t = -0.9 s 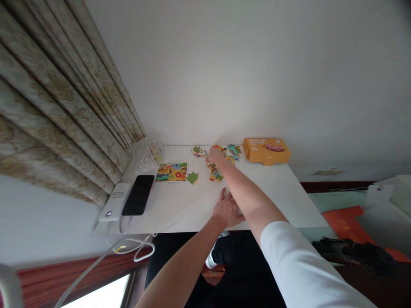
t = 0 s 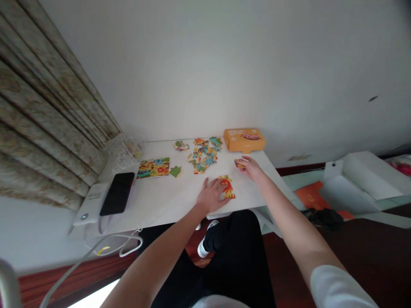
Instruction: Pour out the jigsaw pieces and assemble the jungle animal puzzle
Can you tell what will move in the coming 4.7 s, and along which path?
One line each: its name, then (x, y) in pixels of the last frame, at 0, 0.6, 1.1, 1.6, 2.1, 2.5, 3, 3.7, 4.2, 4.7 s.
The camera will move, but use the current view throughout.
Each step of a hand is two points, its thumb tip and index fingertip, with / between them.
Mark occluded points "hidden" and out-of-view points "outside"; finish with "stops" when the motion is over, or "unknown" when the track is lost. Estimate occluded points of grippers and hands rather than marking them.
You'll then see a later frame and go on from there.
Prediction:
yellow and orange lion puzzle piece: (240, 163) (239, 178) (238, 179) (240, 184) (236, 178) stops
left hand: (230, 199)/(227, 187) (229, 199)/(231, 188) (229, 198)/(231, 188) (226, 197)/(228, 186) (231, 194)/(231, 185) (230, 194)/(232, 186) (229, 195)/(232, 187) (222, 184)/(224, 178) (195, 162)/(191, 154) (187, 158)/(185, 154)
right hand: (235, 160)/(241, 157) (237, 179)/(238, 174) (239, 179)/(239, 172) (242, 181)/(243, 178) (234, 176)/(233, 174) (235, 175)/(233, 175) (231, 180)/(227, 176) (236, 176)/(233, 173) (238, 174)/(237, 173) (237, 174)/(237, 173)

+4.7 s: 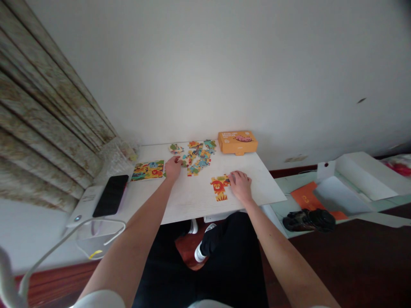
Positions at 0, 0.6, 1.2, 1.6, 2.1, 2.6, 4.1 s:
orange lion body corner puzzle piece: (193, 144) (193, 144) (193, 144) (193, 145) (196, 142) (230, 187) (231, 193)
left hand: (180, 160)/(179, 157) (176, 163)/(179, 160) (208, 200)/(212, 191) (205, 194)/(207, 187) (205, 195)/(207, 187) (208, 196)/(210, 187) (221, 205)/(224, 194)
right hand: (230, 176)/(230, 175) (218, 190)/(217, 180) (212, 170)/(211, 167) (194, 149)/(193, 145) (195, 147)/(195, 141) (232, 193)/(230, 187) (232, 197)/(228, 193)

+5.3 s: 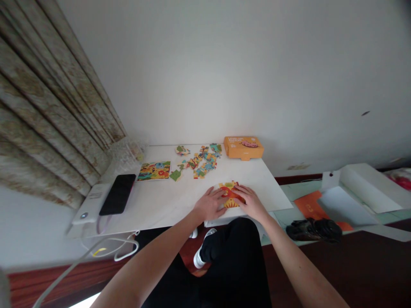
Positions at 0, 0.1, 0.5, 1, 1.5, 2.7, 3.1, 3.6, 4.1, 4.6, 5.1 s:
yellow multicolored puzzle piece: hidden hidden hidden hidden hidden hidden (219, 170) (207, 184) stops
left hand: (227, 209)/(230, 199) (227, 209)/(230, 199) (225, 203)/(226, 196) (220, 197)/(221, 191) (200, 169)/(197, 162) (195, 176)/(195, 168) (196, 171)/(198, 164) (207, 184)/(205, 181) (205, 186)/(203, 178) (206, 187)/(205, 180) (209, 192)/(210, 184)
right hand: (235, 197)/(230, 191) (234, 195)/(230, 190) (222, 176)/(220, 174) (230, 190)/(229, 182) (230, 188)/(230, 182) unknown

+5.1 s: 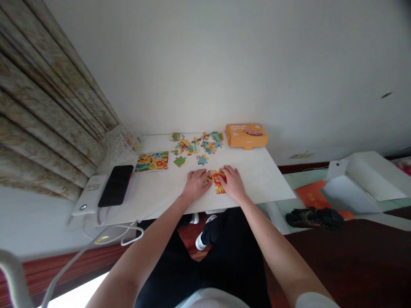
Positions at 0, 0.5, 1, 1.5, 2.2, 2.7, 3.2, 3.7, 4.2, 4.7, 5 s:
yellow multicolored puzzle piece: (208, 177) (198, 179) (195, 177) stops
left hand: (210, 183)/(211, 174) (200, 182)/(203, 175) (190, 181)/(192, 173) (187, 176)/(186, 168) (185, 175)/(184, 168) (184, 175)/(184, 167) (181, 148)/(179, 142) (179, 139)/(174, 137) (166, 142)/(167, 136) (171, 144)/(168, 141) (166, 142)/(164, 140)
right hand: (220, 176)/(218, 170) (222, 177)/(221, 172) (224, 174)/(224, 169) (180, 156)/(179, 151) (208, 140)/(207, 138) (213, 149)/(213, 147) (218, 157)/(218, 153) stops

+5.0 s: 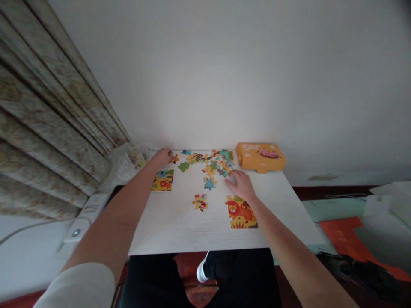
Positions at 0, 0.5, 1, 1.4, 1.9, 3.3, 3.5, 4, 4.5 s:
yellow multicolored puzzle piece: (200, 202) (200, 202) (200, 202) (200, 202) (200, 202) (200, 202) (195, 207) (182, 218) (177, 207)
orange patterned puzzle piece: (174, 158) (174, 158) (175, 158) (178, 159) (179, 153) (181, 201) (178, 201) (178, 201) (191, 204)
yellow and brown puzzle piece: hidden (214, 153) (214, 155) (214, 157) (215, 150) (207, 201) (208, 202) (212, 203) (212, 203)
left hand: (173, 158)/(171, 155) (175, 164)/(175, 157) (176, 165)/(174, 159) (178, 167)/(177, 159) (181, 154)/(179, 146) (180, 204)/(184, 193) (195, 217)/(196, 204) (176, 230)/(178, 217) (176, 214)/(178, 207)
right hand: (227, 179)/(228, 175) (214, 156)/(213, 154) unknown

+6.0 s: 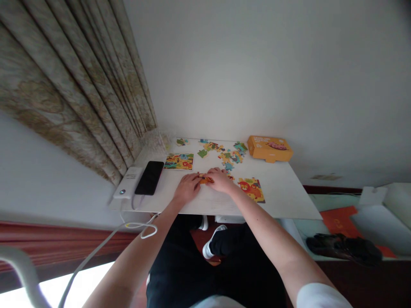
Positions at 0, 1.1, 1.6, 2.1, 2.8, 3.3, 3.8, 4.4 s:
yellow and brown puzzle piece: (231, 178) (231, 178) (225, 178) (220, 177) stops
left hand: (198, 184)/(203, 179) (209, 186)/(212, 179) (209, 187)/(212, 179) (209, 187)/(212, 180) (208, 187)/(211, 181) (208, 186)/(211, 181) (209, 187)/(213, 179) (214, 188)/(217, 182)
right hand: (207, 182)/(202, 177) (242, 182)/(242, 177) (226, 183)/(225, 179) (222, 182)/(224, 176) (220, 184)/(215, 170) (218, 183)/(214, 176) (217, 183)/(213, 178) (229, 162)/(228, 159)

